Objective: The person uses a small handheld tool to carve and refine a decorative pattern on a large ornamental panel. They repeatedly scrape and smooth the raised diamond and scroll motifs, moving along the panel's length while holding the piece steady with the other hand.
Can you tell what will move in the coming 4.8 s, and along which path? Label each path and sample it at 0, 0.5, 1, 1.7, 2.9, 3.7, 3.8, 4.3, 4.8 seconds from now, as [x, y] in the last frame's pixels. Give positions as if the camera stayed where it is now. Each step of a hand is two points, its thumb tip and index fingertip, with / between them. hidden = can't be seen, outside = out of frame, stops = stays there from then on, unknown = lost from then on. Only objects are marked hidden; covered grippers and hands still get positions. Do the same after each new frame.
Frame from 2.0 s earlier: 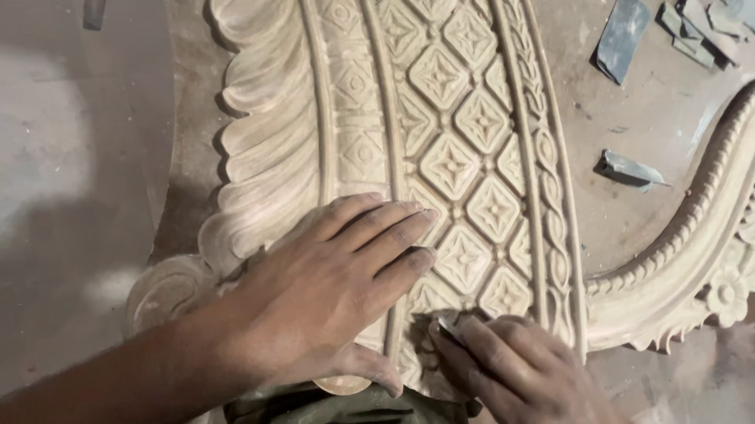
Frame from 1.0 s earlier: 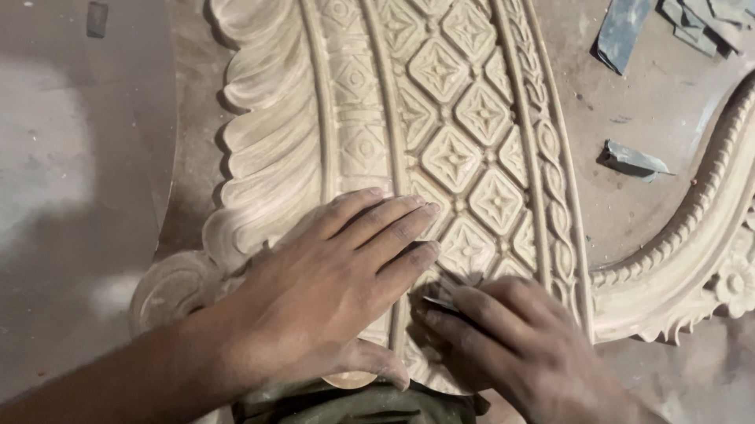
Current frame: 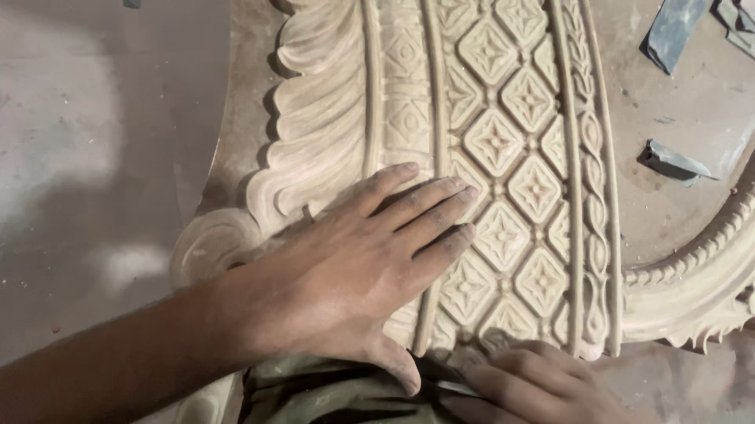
small folded blue-gray sandpaper: [455, 387] [499, 326] [454, 328] hidden hidden [485, 342] [487, 346] [504, 355] [500, 363]
left hand: [409, 384]/[459, 224] [414, 374]/[437, 329] [416, 353]/[440, 282] [419, 346]/[470, 277] [458, 336]/[469, 295] stops
right hand: [489, 398]/[465, 365] [495, 354]/[507, 321] [467, 365]/[468, 331] [481, 386]/[491, 364] [504, 369]/[496, 339] [517, 366]/[499, 322] [510, 367]/[492, 328] [524, 380]/[505, 323] [508, 380]/[502, 320]

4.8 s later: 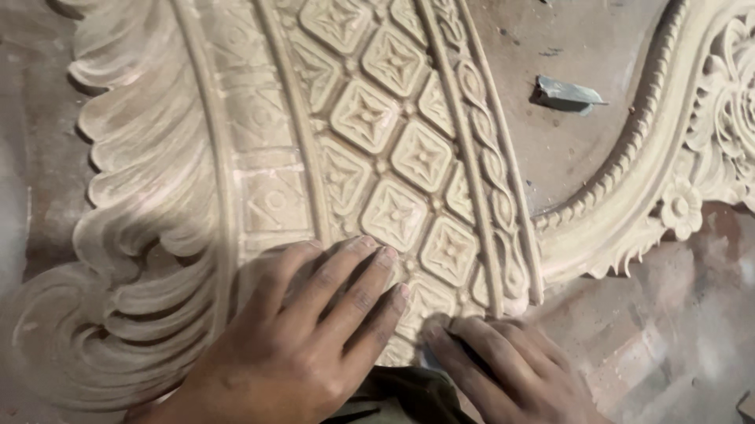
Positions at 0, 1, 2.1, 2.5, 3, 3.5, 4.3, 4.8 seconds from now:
small folded blue-gray sandpaper: [434, 352] [470, 339] [470, 318] [447, 326] [444, 322] [441, 317] [435, 316] hidden
left hand: [373, 341]/[385, 292] [404, 357]/[413, 314] [397, 373]/[411, 333] [392, 366]/[403, 326] [391, 367]/[401, 321] [379, 358]/[386, 311] [378, 356]/[373, 316] [381, 367]/[386, 322]
right hand: [444, 368]/[431, 306] [485, 364]/[470, 319] [476, 359]/[466, 319] [463, 369]/[448, 329] [455, 375]/[437, 321] [453, 340]/[449, 307] [451, 343]/[446, 315] [448, 339]/[446, 315]

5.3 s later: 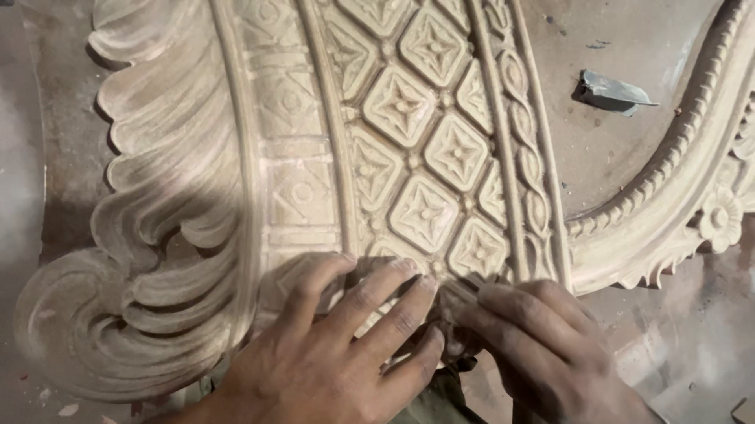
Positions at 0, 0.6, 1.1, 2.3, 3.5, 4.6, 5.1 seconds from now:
left hand: [417, 376]/[422, 337] [413, 374]/[418, 334] [410, 378]/[370, 295] [393, 367]/[362, 300] [393, 378]/[355, 299] [391, 377]/[372, 312] [398, 394]/[379, 299]
right hand: [469, 326]/[470, 303] [458, 317]/[450, 282] [457, 347]/[457, 323] [429, 324]/[420, 278] [411, 324]/[405, 285] [455, 270]/[450, 233] [461, 249]/[460, 222]

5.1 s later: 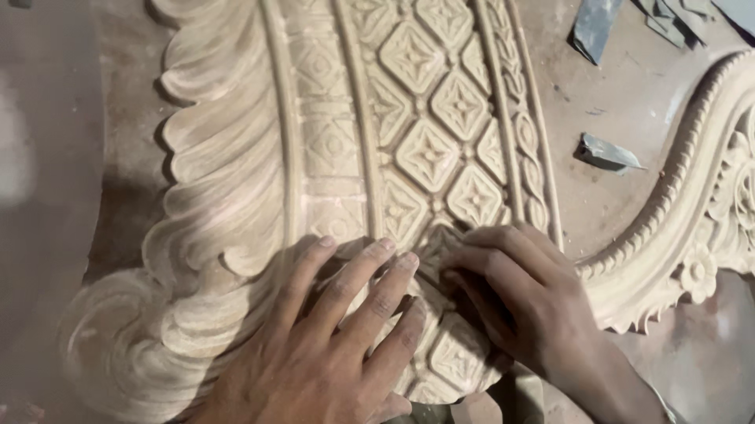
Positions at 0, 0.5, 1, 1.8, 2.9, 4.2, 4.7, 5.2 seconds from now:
left hand: [413, 410]/[396, 319] [420, 405]/[403, 321] [419, 403]/[402, 319] [421, 401]/[407, 316] [416, 384]/[397, 319] [444, 315]/[449, 183] [421, 292]/[457, 152] [417, 287]/[462, 144]
right hand: [470, 276]/[471, 251] [453, 281]/[463, 246] [485, 267]/[483, 236] [462, 284]/[464, 261] [439, 285]/[442, 251] [477, 261]/[474, 219] [470, 246]/[472, 201] [468, 244]/[471, 210]

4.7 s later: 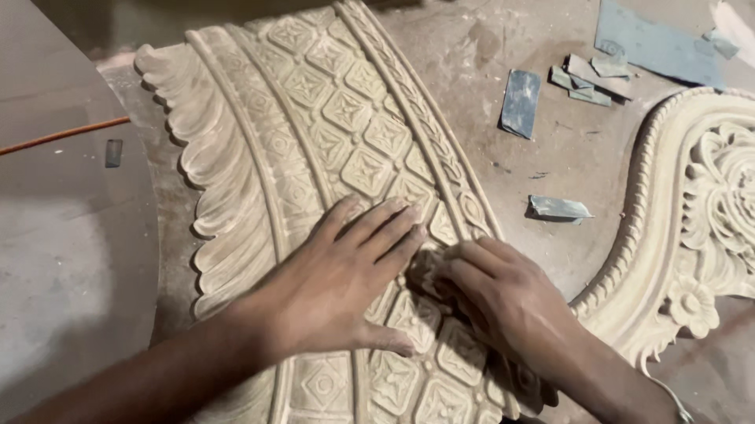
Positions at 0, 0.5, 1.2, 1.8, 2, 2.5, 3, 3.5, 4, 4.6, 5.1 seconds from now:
left hand: [407, 349]/[419, 224] [404, 344]/[425, 215] [402, 350]/[426, 214] [407, 349]/[430, 214] [409, 348]/[431, 216] [440, 343]/[447, 231] [440, 319]/[448, 233] [439, 320]/[447, 231] [437, 317]/[446, 232] [434, 315]/[444, 230] [428, 309]/[440, 226]
right hand: [453, 299]/[442, 261] [448, 298]/[441, 269] [446, 300]/[440, 265] [463, 299]/[455, 267] [459, 305]/[451, 268] [490, 348]/[485, 327] [489, 360]/[480, 321] [487, 360]/[482, 332] [488, 344]/[486, 316] [507, 367]/[504, 341] outside/[472, 400]

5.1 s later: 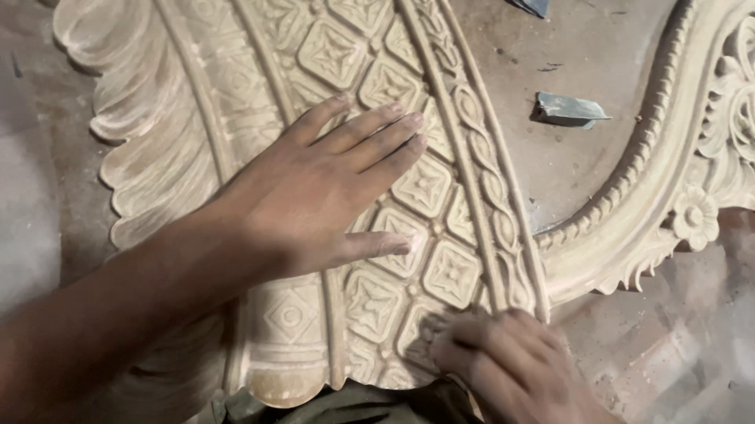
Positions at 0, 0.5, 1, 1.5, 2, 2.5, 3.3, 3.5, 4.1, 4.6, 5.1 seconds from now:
left hand: [395, 241]/[414, 141] [405, 246]/[420, 144] [442, 366]/[468, 260] [420, 359]/[452, 277] [421, 283]/[445, 163] [415, 276]/[422, 159] [397, 282]/[406, 164] [403, 276]/[408, 152] [396, 280]/[404, 164] [392, 282]/[404, 175] [390, 278]/[400, 161]
right hand: [440, 364]/[439, 337] [473, 390]/[466, 359] [489, 367]/[492, 349] [497, 331]/[498, 307] [485, 256]/[488, 229] [491, 237]/[496, 215] [440, 210]/[436, 184] [459, 223]/[457, 199] [436, 254]/[436, 202] [447, 244]/[438, 192] [439, 229]/[421, 174]

